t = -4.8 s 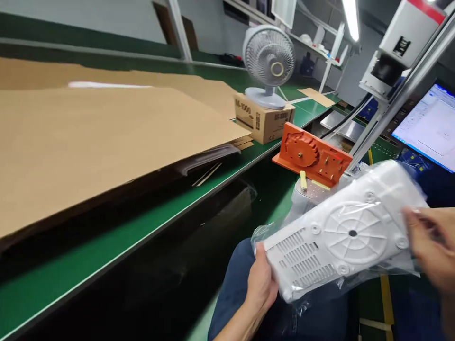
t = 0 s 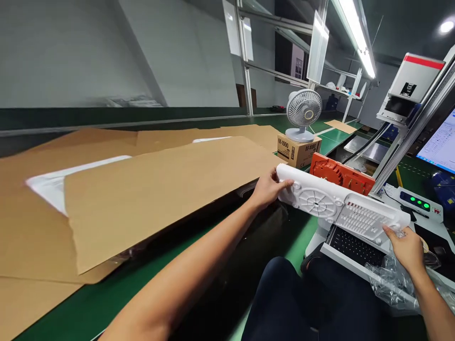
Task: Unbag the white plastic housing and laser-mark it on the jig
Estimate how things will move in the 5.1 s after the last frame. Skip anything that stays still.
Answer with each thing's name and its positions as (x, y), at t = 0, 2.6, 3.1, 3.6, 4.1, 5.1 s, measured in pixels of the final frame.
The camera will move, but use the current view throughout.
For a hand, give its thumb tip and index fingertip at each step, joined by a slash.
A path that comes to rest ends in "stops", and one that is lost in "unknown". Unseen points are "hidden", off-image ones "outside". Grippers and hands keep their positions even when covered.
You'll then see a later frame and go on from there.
white plastic housing: (340, 207) (335, 180) (340, 183) stops
clear plastic bag: (395, 282) (382, 244) (394, 266) outside (423, 315) (425, 312)
right hand: (384, 225)/(392, 233) (367, 197)/(372, 198) (381, 213)/(383, 214) outside (395, 269)/(391, 263) (392, 265)/(393, 275)

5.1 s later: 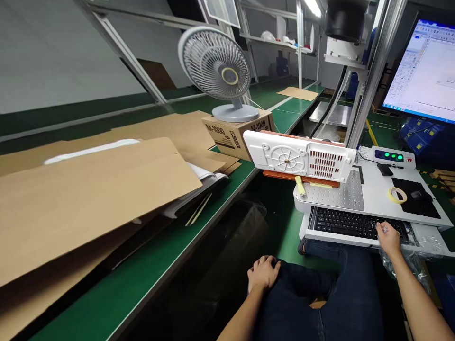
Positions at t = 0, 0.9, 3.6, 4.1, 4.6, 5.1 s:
clear plastic bag: (411, 254) (407, 265) (407, 269) (392, 258) (364, 221) (362, 220)
right hand: (378, 224)/(380, 232) (378, 224)/(378, 231) (378, 225)/(378, 232) (375, 200)/(376, 208) (341, 161)/(350, 160) (341, 162)/(347, 164)

